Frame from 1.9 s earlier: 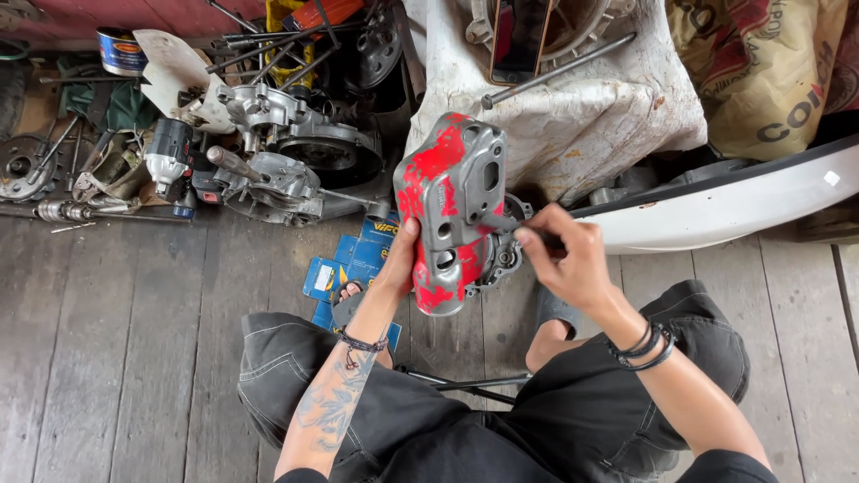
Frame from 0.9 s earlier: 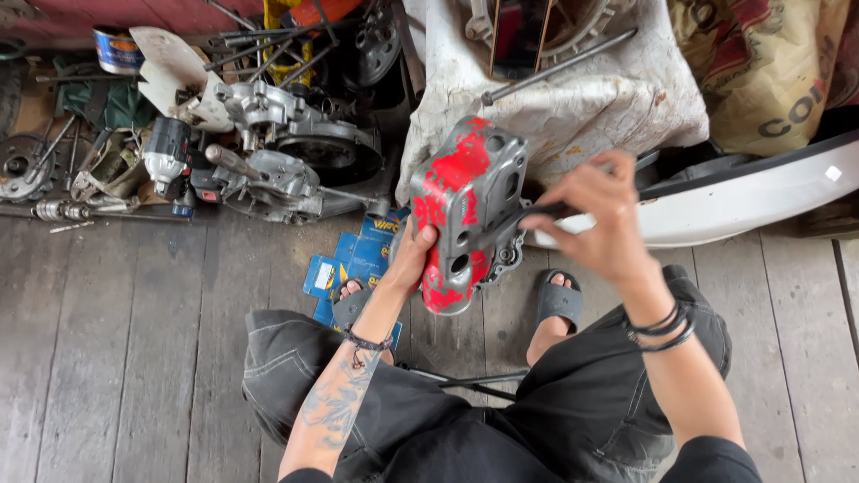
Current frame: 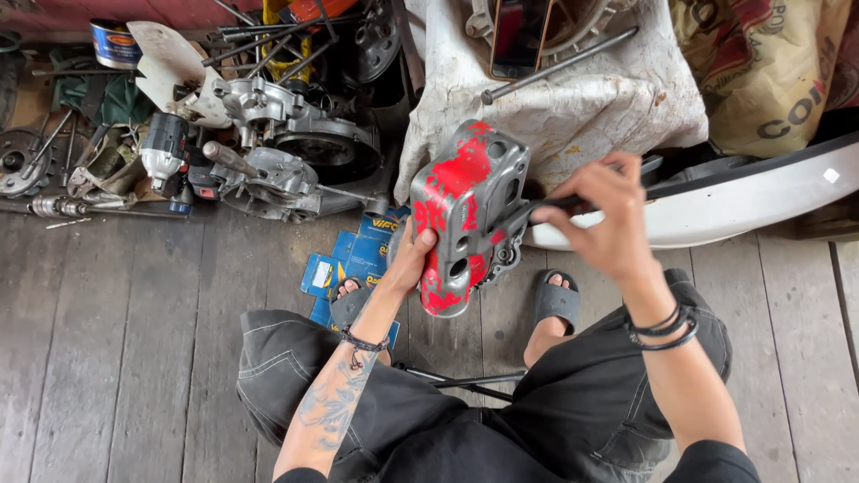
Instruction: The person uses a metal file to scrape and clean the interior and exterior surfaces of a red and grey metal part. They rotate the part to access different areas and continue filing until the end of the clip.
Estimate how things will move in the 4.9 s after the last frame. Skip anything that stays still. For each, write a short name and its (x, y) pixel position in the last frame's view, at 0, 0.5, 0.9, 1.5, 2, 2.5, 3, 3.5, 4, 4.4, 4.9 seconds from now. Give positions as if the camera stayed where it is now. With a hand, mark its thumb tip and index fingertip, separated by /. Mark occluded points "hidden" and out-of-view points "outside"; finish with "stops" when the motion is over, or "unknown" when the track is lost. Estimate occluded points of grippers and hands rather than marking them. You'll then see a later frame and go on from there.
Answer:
red and grey metal engine cover: (466, 215) (469, 218) (466, 221) (469, 223) (472, 224) (465, 219) (476, 228) (478, 230) (476, 229) (475, 229) (453, 215)
dark metal file: (550, 207) (553, 208) (565, 199) (556, 208) (573, 198) (531, 226) (559, 215) (572, 204) (574, 204) (580, 198) (534, 221)
left hand: (444, 231)/(439, 206) (450, 238)/(441, 208) (451, 239)/(444, 203) (449, 242)/(442, 212) (461, 240)/(435, 210) (446, 228)/(439, 214) (465, 239)/(445, 216) (467, 249)/(453, 224) (460, 246)/(449, 224) (456, 244)/(444, 217) (442, 227)/(435, 189)
right hand: (528, 216)/(549, 200) (532, 217)/(555, 204) (542, 205)/(562, 195) (534, 213)/(553, 205) (552, 198)/(570, 194) (509, 233)/(529, 225) (534, 223)/(554, 212) (550, 212)/(573, 200) (550, 208)/(573, 197) (556, 200)/(580, 192) (516, 225)/(537, 216)

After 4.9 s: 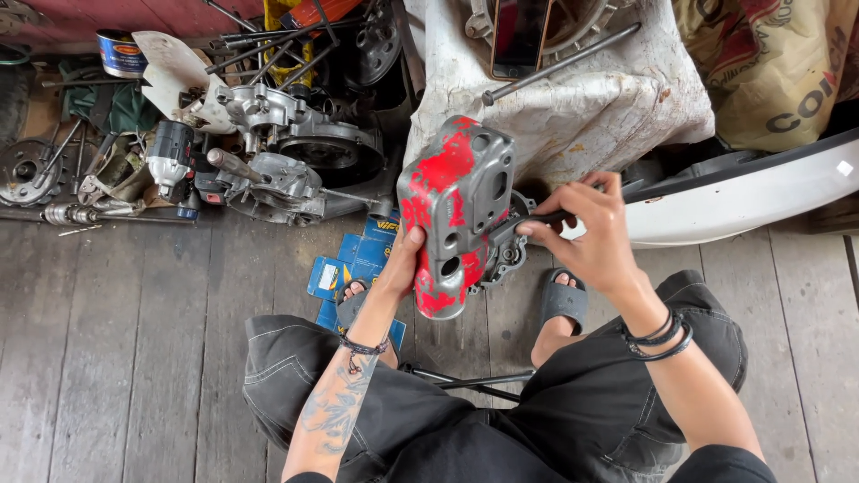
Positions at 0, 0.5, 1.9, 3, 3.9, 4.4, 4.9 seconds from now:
red and grey metal engine cover: (454, 215) (464, 213) (472, 216) (471, 207) (480, 213) stops
dark metal file: (536, 220) (548, 216) (545, 218) (576, 211) (549, 222) (566, 207) (582, 202)
left hand: (443, 228)/(436, 189) (442, 229)/(438, 206) (450, 236)/(440, 207) (460, 255)/(461, 214) (475, 263)/(442, 181) (478, 262)/(447, 184) (476, 236)/(453, 184)
right hand: (517, 224)/(538, 215) (525, 223)/(545, 213) (525, 230)/(545, 215) (547, 203)/(565, 212) (541, 198)/(548, 233) (540, 206)/(554, 213) (542, 192)/(564, 197)

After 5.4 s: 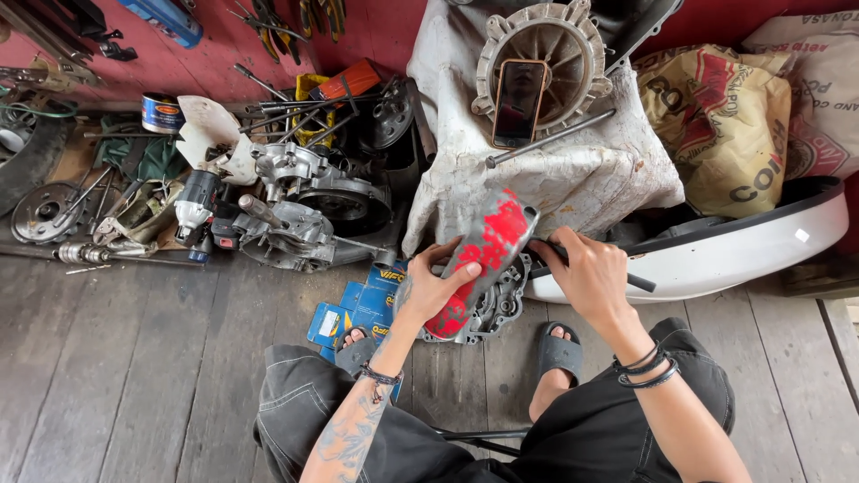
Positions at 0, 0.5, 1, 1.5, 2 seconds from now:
red and grey metal engine cover: (478, 262) (448, 241) (463, 252) stops
dark metal file: (570, 255) (570, 243) (517, 274) stops
left hand: (479, 270)/(461, 239) (442, 237)/(422, 238) (446, 237)/(439, 246) (451, 234)/(438, 248) (450, 233)/(450, 247)
right hand: (540, 245)/(559, 247) (561, 244)/(565, 255) (511, 274)/(510, 270) (509, 271)/(510, 273) (512, 274)/(513, 258)

